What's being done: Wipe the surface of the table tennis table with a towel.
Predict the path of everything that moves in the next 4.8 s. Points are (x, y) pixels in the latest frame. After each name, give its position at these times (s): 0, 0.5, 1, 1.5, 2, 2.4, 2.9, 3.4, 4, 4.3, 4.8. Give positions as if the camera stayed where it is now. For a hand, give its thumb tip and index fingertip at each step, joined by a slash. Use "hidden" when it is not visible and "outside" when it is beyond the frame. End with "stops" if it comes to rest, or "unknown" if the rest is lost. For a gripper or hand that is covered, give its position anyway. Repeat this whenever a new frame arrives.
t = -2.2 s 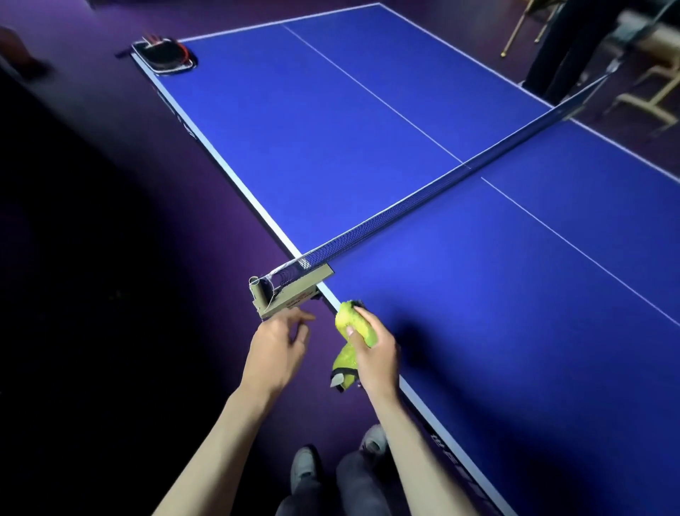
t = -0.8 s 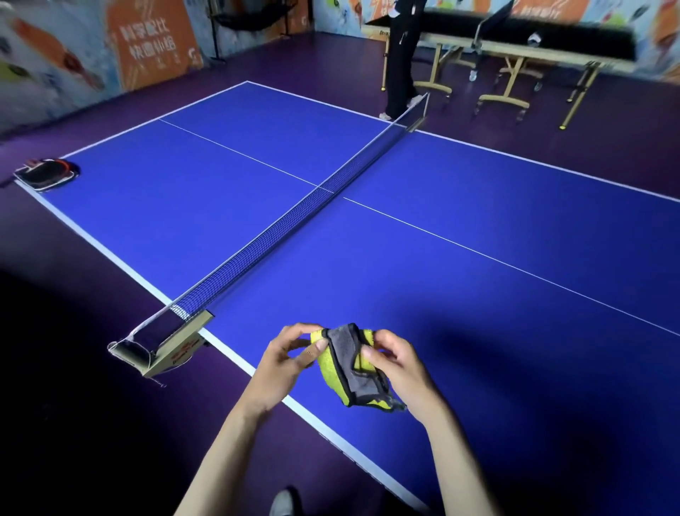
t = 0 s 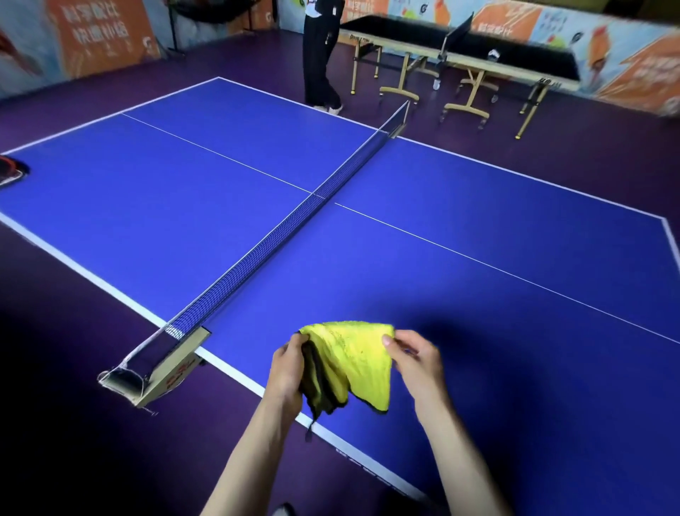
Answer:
yellow and gray towel: (345, 364) (329, 353) (307, 358) (297, 360) (313, 359) (326, 339) (291, 325) (301, 337) (337, 385) (345, 384) (370, 377)
left hand: (309, 335)/(317, 345) (305, 317)/(316, 326) (269, 327)/(282, 333) (285, 347)/(287, 331) (293, 328)/(290, 338) (244, 297)/(247, 293) (280, 274)/(291, 269) (258, 258)/(267, 252) (289, 338)/(277, 364) (310, 344)/(338, 369) (348, 357)/(344, 350)
right hand: (383, 340)/(385, 340) (365, 352)/(363, 359) (359, 348)/(361, 348) (333, 354)/(341, 341) (345, 343)/(344, 345) (396, 334)/(397, 331) (361, 351)/(358, 337) (323, 336)/(327, 351) (338, 328)/(360, 342) (351, 332)/(367, 347) (389, 336)/(402, 354)

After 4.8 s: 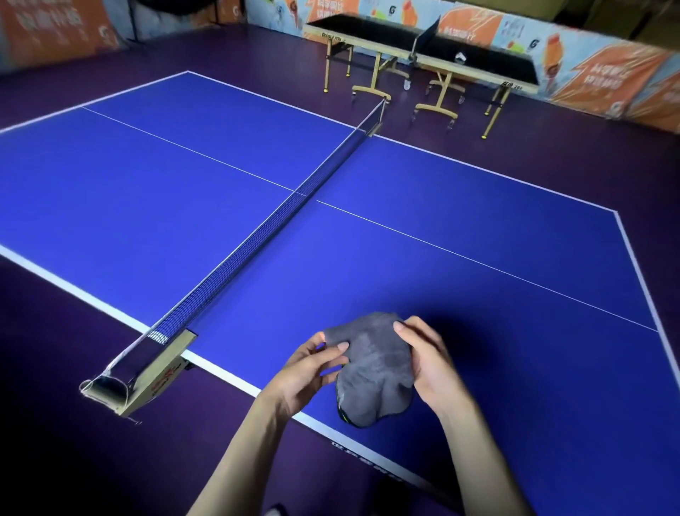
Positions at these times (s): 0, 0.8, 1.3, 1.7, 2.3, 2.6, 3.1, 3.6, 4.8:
yellow and gray towel: (373, 366) (342, 316) (337, 341) (346, 333) (325, 342) (325, 322) (292, 302) (288, 324) (363, 334)
left hand: (350, 348)/(345, 342) (355, 268)/(358, 249) (274, 290)/(268, 279) (268, 319)/(276, 298) (285, 281)/(298, 271) (301, 267)/(319, 258) (296, 251)/(314, 244) (292, 254)/(312, 244) (322, 286)/(311, 292)
right hand: (390, 326)/(403, 342) (360, 348)/(340, 346) (402, 335)/(411, 312) (413, 333)/(415, 327) (393, 377)/(389, 353) (380, 391)/(394, 373) (349, 361)/(346, 337) (336, 333)/(338, 340) (406, 297)/(424, 306)

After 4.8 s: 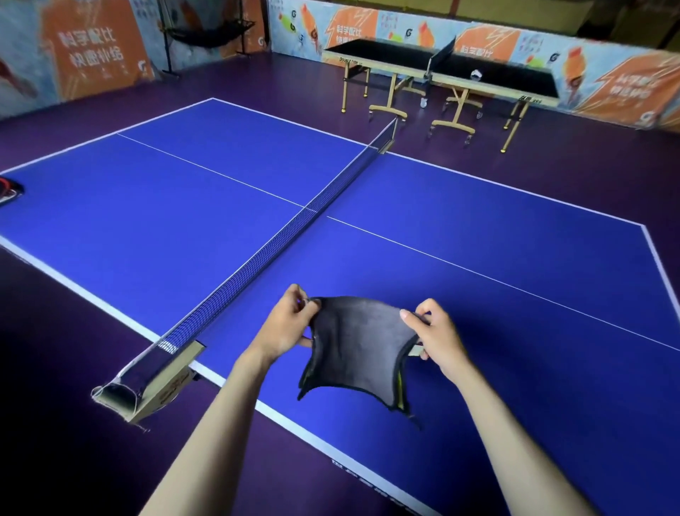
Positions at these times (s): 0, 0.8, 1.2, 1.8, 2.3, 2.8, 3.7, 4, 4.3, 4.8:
yellow and gray towel: (358, 350) (389, 350) (358, 308) (346, 240) (310, 252) (318, 237) (314, 274) (328, 271) (370, 239) (348, 288)
left hand: (318, 301)/(307, 307) (379, 318)/(374, 318) (367, 276)/(359, 278) (292, 258)/(290, 253) (275, 266)/(268, 258) (271, 267)/(271, 259) (289, 264)/(285, 262) (299, 271)/(295, 270) (307, 281)/(303, 276) (310, 277)/(304, 277)
right hand: (403, 313)/(420, 323) (404, 339)/(404, 316) (347, 306)/(358, 276) (345, 233)/(347, 230) (304, 256)/(302, 248) (309, 239)/(315, 229) (298, 282)/(306, 268) (314, 276)/(321, 264) (358, 238)/(367, 231) (332, 293)/(341, 279)

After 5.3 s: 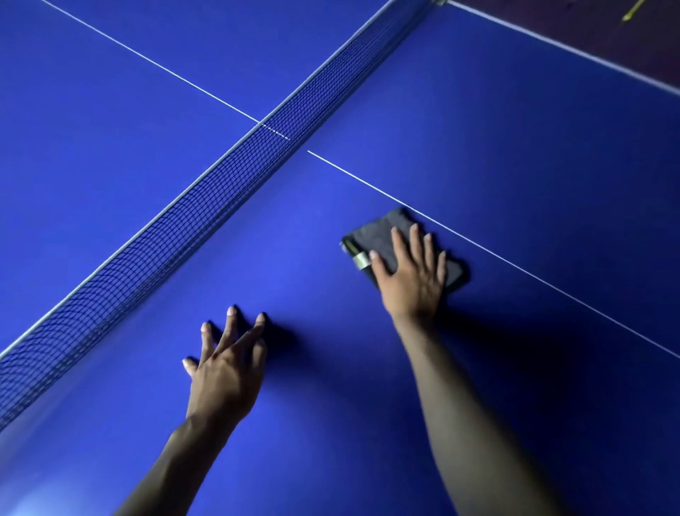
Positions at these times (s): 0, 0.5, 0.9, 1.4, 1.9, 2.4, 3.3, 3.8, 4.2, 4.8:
yellow and gray towel: (402, 257) (386, 317) (376, 413) (479, 270) (443, 503) (538, 307) outside (614, 327) (630, 476) outside
left hand: (257, 345)/(262, 317) (244, 352)/(263, 313) (276, 456)/(294, 381) (267, 464)/(307, 388) (334, 486)/(342, 423) (366, 494)/(361, 441) outside/(457, 504) outside/(475, 500) outside/(466, 498) outside
right hand: (379, 253)/(400, 233) (358, 314)/(384, 290) (344, 417)/(367, 379) (452, 268)/(471, 243) (410, 514)/(435, 467) (512, 305)/(528, 277) outside/(560, 482) (589, 329)/(599, 297) (604, 477)/(621, 440) outside/(667, 508)

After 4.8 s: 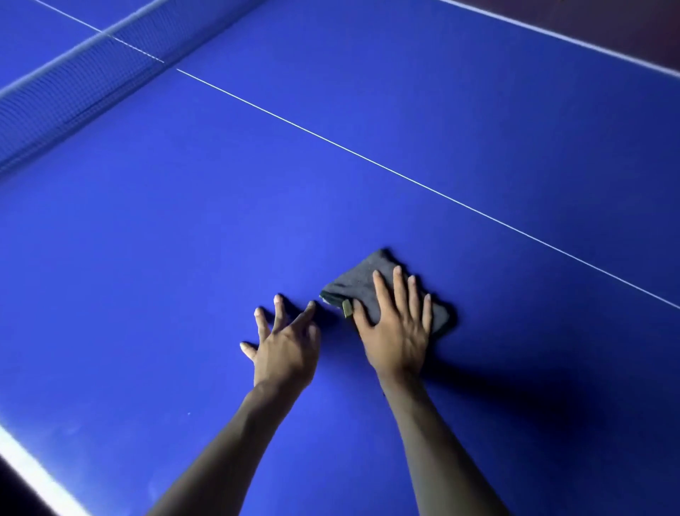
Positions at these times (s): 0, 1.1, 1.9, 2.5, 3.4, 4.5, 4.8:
yellow and gray towel: (386, 300) (412, 429) (499, 241) (499, 483) (586, 291) (663, 313) (671, 327)
left hand: (307, 328)/(314, 302) (335, 372)/(341, 337) (326, 409)/(363, 354) (409, 438)/(425, 384) (460, 421)/(463, 372) (519, 458)/(525, 399) (522, 455)/(532, 399)
right hand: (365, 300)/(385, 274) (382, 439)/(407, 400) (476, 242)/(487, 219) (467, 492)/(490, 451) (564, 289)/(576, 267) (641, 312)/(650, 286) (650, 327)/(657, 299)

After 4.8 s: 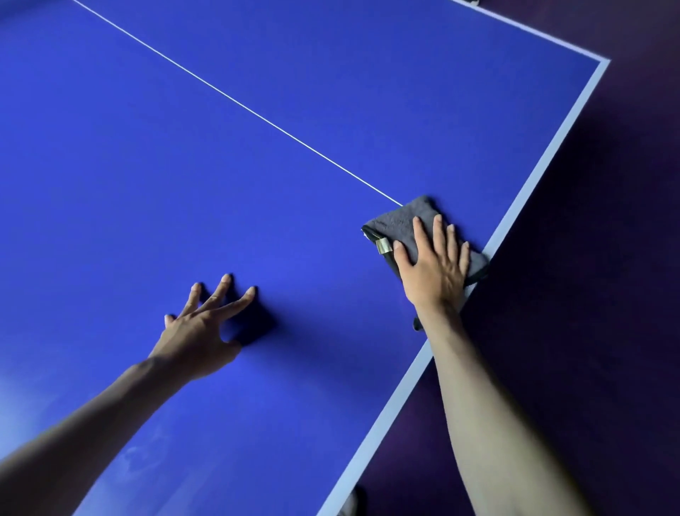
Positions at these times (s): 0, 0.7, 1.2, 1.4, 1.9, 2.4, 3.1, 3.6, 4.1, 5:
yellow and gray towel: (425, 247) (288, 457) outside outside (246, 495) (263, 380) (96, 491) (222, 283) (37, 431) (161, 233)
left hand: (235, 338)/(252, 286) (142, 465)/(173, 403) outside outside outside outside outside outside outside outside
right hand: (400, 243)/(421, 221) (260, 454)/(290, 416) outside outside (212, 488)/(251, 440) (219, 378)/(265, 339) (51, 497)/(98, 444) (189, 272)/(231, 250) outside/(47, 394) (131, 221)/(172, 205)

